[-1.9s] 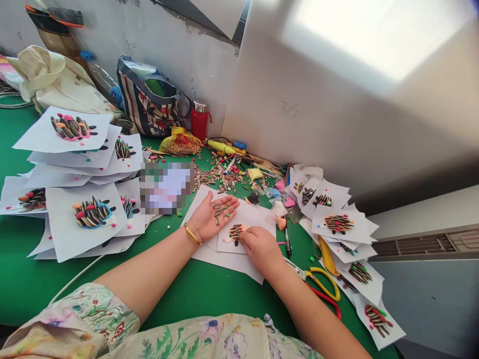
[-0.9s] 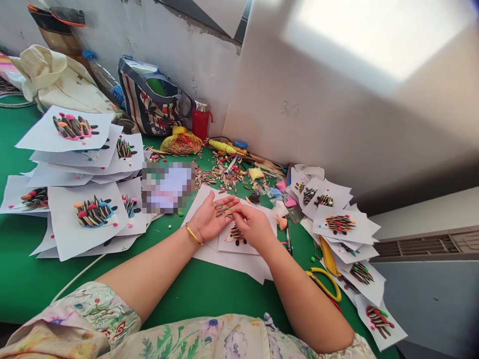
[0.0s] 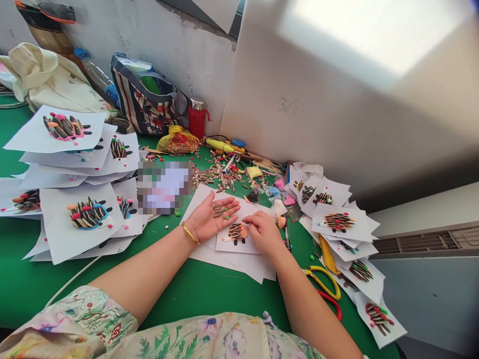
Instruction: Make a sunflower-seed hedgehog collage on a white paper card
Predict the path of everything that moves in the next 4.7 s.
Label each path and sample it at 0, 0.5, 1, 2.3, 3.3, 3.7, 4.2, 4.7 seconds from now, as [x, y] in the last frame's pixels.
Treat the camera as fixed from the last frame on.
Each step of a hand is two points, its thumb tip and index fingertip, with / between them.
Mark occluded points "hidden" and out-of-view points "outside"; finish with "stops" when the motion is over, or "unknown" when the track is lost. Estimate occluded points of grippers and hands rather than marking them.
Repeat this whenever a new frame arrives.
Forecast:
left hand: [216, 192]/[231, 198] [232, 209]/[237, 211] [228, 226]/[234, 223] [222, 231]/[231, 228] [223, 232]/[231, 229] [223, 231]/[231, 229] [224, 231]/[230, 229] [223, 231]/[230, 225]

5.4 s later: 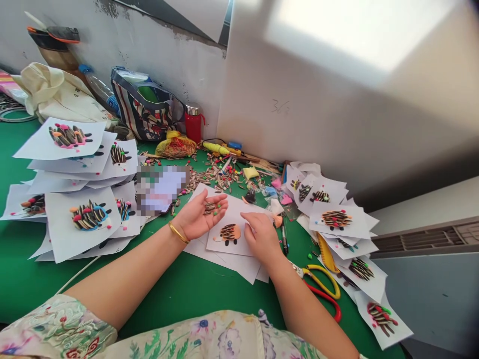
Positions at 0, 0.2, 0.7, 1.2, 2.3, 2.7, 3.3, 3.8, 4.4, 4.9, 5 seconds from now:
sunflower seed: hidden hidden [211, 208] [238, 226] [236, 227] [234, 227] hidden hidden hidden hidden hidden
sunflower seed: hidden hidden hidden hidden hidden hidden hidden [216, 202] [239, 223] stops
left hand: [209, 191]/[226, 197] [206, 188]/[227, 194] [204, 192]/[225, 196] [202, 192]/[217, 194] [203, 192]/[218, 194] [204, 193]/[218, 194] [204, 191]/[221, 194] stops
right hand: [249, 225]/[238, 215] [243, 222]/[235, 216] [220, 208]/[216, 210] [243, 227]/[241, 229] [239, 229]/[236, 227] [237, 228]/[233, 229] [236, 223]/[232, 223] [222, 201]/[218, 205] [244, 224]/[240, 223] [240, 225]/[236, 226] [240, 225]/[235, 226]

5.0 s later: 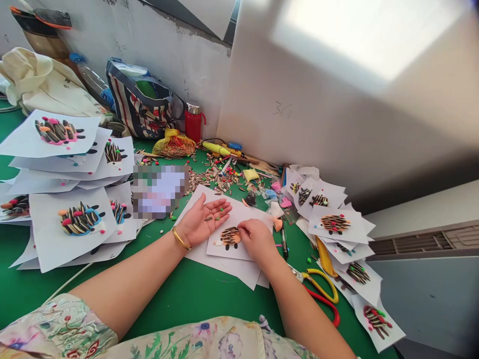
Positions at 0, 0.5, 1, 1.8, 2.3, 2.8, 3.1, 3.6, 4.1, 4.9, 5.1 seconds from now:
sunflower seed: hidden hidden hidden [229, 191] [243, 213] [238, 235] [236, 235] [235, 234] hidden hidden hidden
sunflower seed: hidden hidden hidden hidden hidden hidden hidden hidden [243, 201] [245, 220] [244, 231]
right hand: [241, 228]/[236, 229] [242, 227]/[237, 224] [210, 221]/[207, 222] [232, 190]/[231, 188] [248, 214]/[244, 213] [244, 235]/[239, 234] [240, 235]/[236, 234] [238, 235]/[234, 235] [248, 197]/[245, 197] [251, 219]/[247, 218] [250, 233]/[247, 233]

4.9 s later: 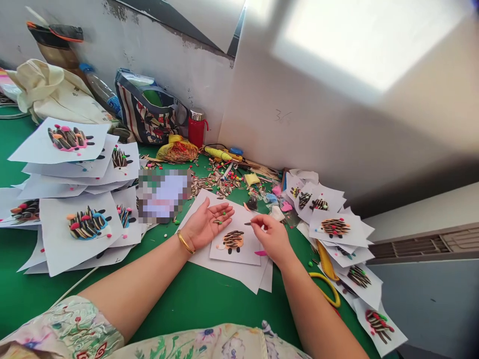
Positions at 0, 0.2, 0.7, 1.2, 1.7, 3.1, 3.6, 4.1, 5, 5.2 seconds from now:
sunflower seed: [248, 223] [247, 235] [243, 236] [242, 235] [241, 232] hidden hidden hidden hidden hidden
sunflower seed: hidden hidden hidden hidden hidden [228, 177] [240, 188] [244, 239] [240, 241] [239, 241]
right hand: [254, 223]/[250, 222] [253, 236]/[249, 236] [249, 236]/[244, 237] [246, 237]/[241, 237] [249, 233]/[240, 229] [234, 183]/[233, 183] [244, 191]/[239, 189] [250, 242]/[245, 241] [243, 242]/[237, 241] [243, 242]/[237, 241]

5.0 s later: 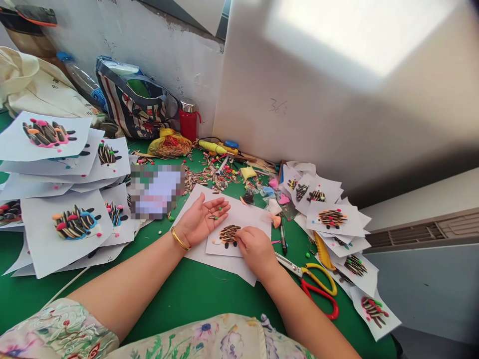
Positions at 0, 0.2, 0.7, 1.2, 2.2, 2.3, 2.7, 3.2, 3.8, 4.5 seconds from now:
handful of sunflower seeds: [213, 215] [213, 214] [213, 211] [212, 210] hidden hidden hidden hidden [200, 162] [192, 177]
sunflower seed: hidden hidden [212, 215] [243, 213] [252, 226] stops
left hand: [205, 194]/[223, 198] [205, 193]/[223, 198] [205, 194]/[224, 198] [203, 191]/[218, 195] [195, 168]/[191, 161] [196, 160]/[191, 155] [198, 171]/[195, 167] [216, 182]/[207, 171] [207, 150]/[209, 153] [189, 165]/[194, 168]
right hand: [239, 236]/[233, 235] [239, 236]/[234, 236] [217, 220]/[215, 220] [245, 216]/[239, 217] [257, 229]/[250, 229] stops

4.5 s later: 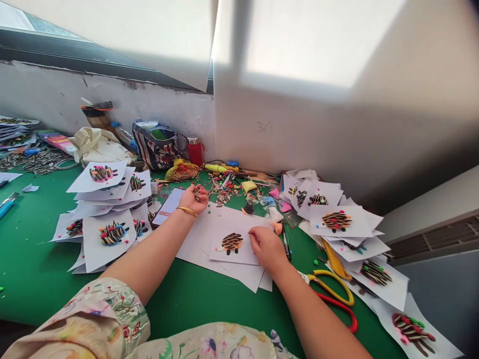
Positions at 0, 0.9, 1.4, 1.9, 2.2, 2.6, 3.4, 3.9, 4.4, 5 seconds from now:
handful of sunflower seeds: [198, 193] [209, 214] [210, 214] [209, 215] [209, 216] [216, 223] [217, 227] [215, 224] stops
sunflower seed: [249, 233] [242, 241] [241, 241] [240, 243] [240, 243] hidden hidden hidden hidden hidden
sunflower seed: hidden hidden hidden hidden hidden hidden [244, 231] [240, 241] [238, 245] [237, 245]
left hand: [195, 184]/[198, 186] [211, 202]/[211, 207] [211, 203]/[212, 208] [210, 203]/[212, 208] [211, 205]/[212, 208] [217, 211]/[224, 207] [218, 212]/[228, 208] [215, 210]/[223, 205] stops
right hand: [253, 235]/[248, 234] [247, 242]/[242, 242] [247, 242]/[242, 243] [246, 243]/[240, 244] [244, 242]/[240, 244] [242, 235]/[238, 231] [250, 233]/[243, 228] [246, 241]/[242, 243] [243, 245]/[238, 247] [242, 245]/[237, 247]

